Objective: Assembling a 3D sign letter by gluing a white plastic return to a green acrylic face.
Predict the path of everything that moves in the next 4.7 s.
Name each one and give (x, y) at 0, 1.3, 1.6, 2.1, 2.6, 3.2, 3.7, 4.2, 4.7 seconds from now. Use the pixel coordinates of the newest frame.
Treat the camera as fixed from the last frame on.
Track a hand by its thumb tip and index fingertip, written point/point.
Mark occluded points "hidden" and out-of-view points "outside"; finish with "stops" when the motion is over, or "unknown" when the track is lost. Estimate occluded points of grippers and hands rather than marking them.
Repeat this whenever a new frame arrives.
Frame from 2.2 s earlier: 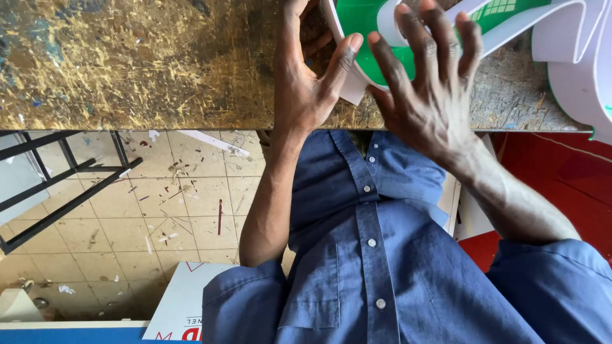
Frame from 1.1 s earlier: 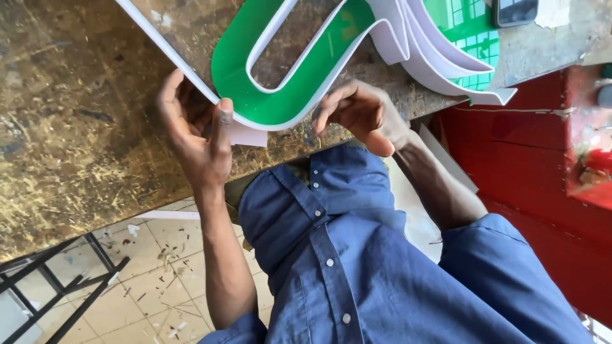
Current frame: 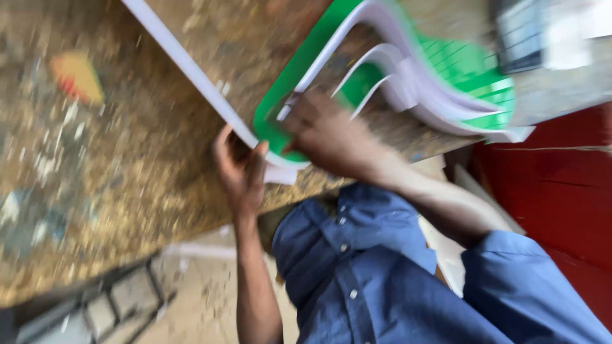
green acrylic sign letter with white walls: (361, 81) (373, 75) (375, 72) (368, 75) (368, 74) (368, 77) (350, 79) (326, 59) (316, 61)
long white plastic return strip: (201, 81) (191, 72) (193, 74) (194, 80) (191, 79) (186, 90) (169, 104) (176, 127) (155, 137)
left hand: (261, 147)/(231, 127) (254, 143)/(224, 126) (256, 146)/(225, 126) (256, 149)/(225, 130) (255, 148)/(226, 129) (266, 146)/(231, 130) (256, 163)/(220, 148) (272, 171)/(241, 162) (252, 164)/(214, 155)
right hand: (289, 149)/(281, 121) (270, 161)/(260, 131) (271, 143)/(271, 103) (275, 148)/(272, 110) (274, 145)/(273, 110) (276, 144)/(278, 120) (267, 159)/(263, 138) (269, 154)/(277, 146) (259, 159)/(260, 134)

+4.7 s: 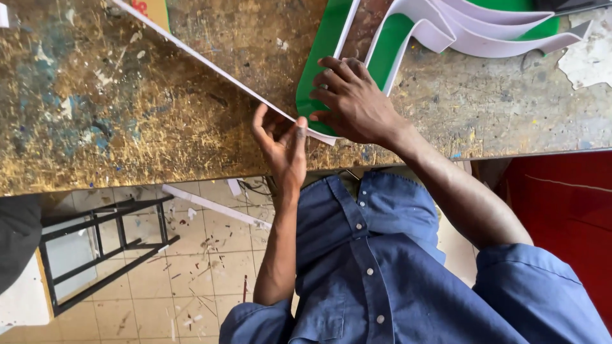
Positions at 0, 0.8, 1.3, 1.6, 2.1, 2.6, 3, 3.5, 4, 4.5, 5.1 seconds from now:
green acrylic sign letter with white walls: (392, 33) (375, 45) (364, 50) (365, 51) (368, 50) (371, 37) (374, 32) (375, 30) (388, 28) (401, 29) (389, 39)
long white plastic return strip: (220, 72) (261, 78) (270, 79) (271, 82) (274, 85) (270, 66) (254, 43) (255, 41) (255, 23) (264, 28) (258, 33)
left hand: (301, 122)/(266, 105) (289, 103)/(265, 78) (293, 104)/(270, 75) (295, 104)/(269, 76) (296, 108)/(271, 78) (296, 105)/(272, 72) (295, 104)/(270, 69) (296, 108)/(271, 73) (299, 105)/(276, 72) stops
right hand: (308, 120)/(313, 97) (324, 143)/(325, 135) (322, 143)/(326, 136) (320, 142)/(325, 137) (321, 145)/(322, 136) (321, 142)/(324, 136) (321, 144)/(324, 136) (322, 144)/(325, 136) (320, 143)/(315, 131) outside outside

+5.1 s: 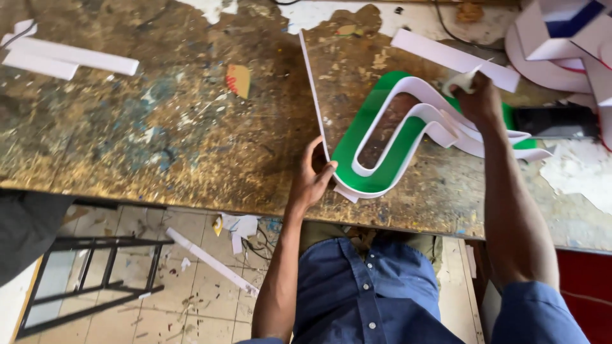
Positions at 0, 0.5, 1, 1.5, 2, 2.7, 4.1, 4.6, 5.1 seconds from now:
green acrylic sign letter with white walls: (411, 129) (409, 125) (416, 120) (414, 118) (412, 118) (410, 121) (406, 129) (409, 128) (415, 116)
long white plastic return strip: (318, 110) (318, 104) (323, 117) (326, 123) (325, 124) (322, 128) (325, 134) (323, 132) (325, 124)
small white glue bottle: (460, 83) (431, 108) (381, 144) (368, 150) (367, 150) (369, 153) (372, 155) (369, 154) (391, 130)
right hand: (451, 88)/(461, 82) (427, 114)/(438, 93) (370, 152)/(372, 135) (356, 160)/(356, 146) (356, 159)/(355, 147) (356, 161)/(359, 151) (359, 159)/(363, 156) (357, 161)/(359, 153) (386, 139)/(395, 130)

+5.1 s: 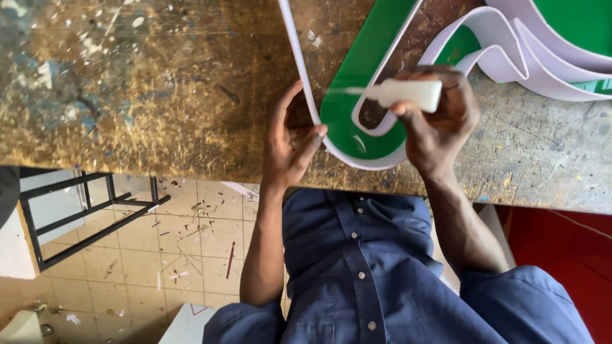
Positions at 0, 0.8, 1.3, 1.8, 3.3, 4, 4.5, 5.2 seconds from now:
green acrylic sign letter with white walls: (457, 48) (461, 65) (454, 62) (465, 56) (466, 61) (437, 64) (432, 49) (436, 44)
long white plastic return strip: (300, 62) (303, 76) (302, 59) (310, 37) (300, 36) (272, 54) (283, 57) (282, 64)
small white glue bottle: (409, 95) (410, 105) (399, 100) (390, 92) outside outside hidden hidden
left hand: (323, 129)/(300, 86) (324, 125)/(303, 87) (325, 123)/(308, 84) (332, 126)/(315, 80) (324, 136)/(305, 88) (304, 153)/(277, 104) (337, 149)/(306, 108) (326, 138)/(291, 95)
right hand: (400, 107)/(417, 82) (382, 106)/(403, 75) (376, 103)/(395, 77) (368, 102)/(396, 61) (403, 118)/(412, 91) (395, 136)/(373, 110) (415, 117)/(392, 101) (421, 156)/(422, 156)

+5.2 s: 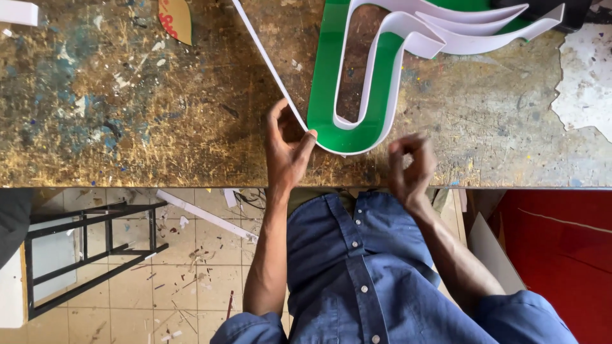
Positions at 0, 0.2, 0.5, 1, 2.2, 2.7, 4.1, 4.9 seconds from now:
green acrylic sign letter with white walls: (387, 50) (388, 48) (390, 51) (392, 52) (368, 71) (366, 71) (364, 58) (373, 46)
long white plastic return strip: (274, 75) (273, 71) (277, 75) (279, 73) (294, 84) (300, 76) (301, 61) (299, 45)
small white plastic offcut: (342, 156) (341, 152) (327, 148) (313, 141) stops
left hand: (314, 131)/(283, 100) (312, 128)/(281, 95) (314, 125)/(282, 91) (316, 127)/(285, 93) (311, 112)/(292, 82) (310, 106)/(301, 79) stops
right hand: (395, 144)/(396, 145) (345, 169)/(341, 162) (339, 175)/(332, 169) (338, 183)/(332, 169) (321, 145)/(323, 140) (324, 144)/(312, 124) (313, 140)/(307, 122) (323, 142)/(303, 118)

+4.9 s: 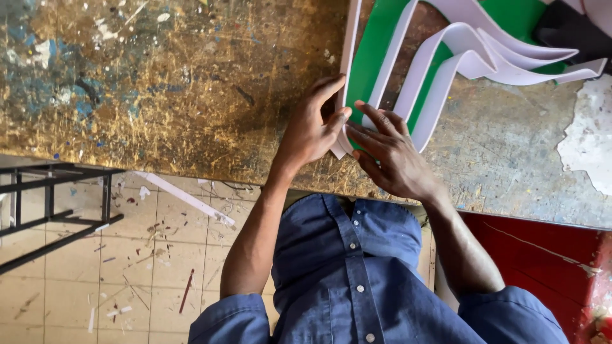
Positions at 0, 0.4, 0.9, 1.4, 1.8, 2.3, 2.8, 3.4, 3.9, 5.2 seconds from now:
green acrylic sign letter with white walls: (438, 62) (449, 57) (451, 58) (452, 57) (449, 58) (449, 55) stops
long white plastic return strip: (351, 40) (355, 26) (358, 26) (359, 22) (358, 21) (355, 25) (354, 42) (350, 48) (350, 48) (352, 56)
small white glue bottle: hidden outside outside outside outside (406, 117) (391, 121) (389, 126) (394, 131) (461, 108)
right hand: (356, 154)/(340, 124) (359, 153)/(343, 125) (358, 154)/(344, 128) (516, 4)/outside outside (390, 123)/(401, 104) (374, 127)/(386, 107) (371, 131)/(381, 115) (378, 130)/(386, 120) (446, 106)/(474, 96)

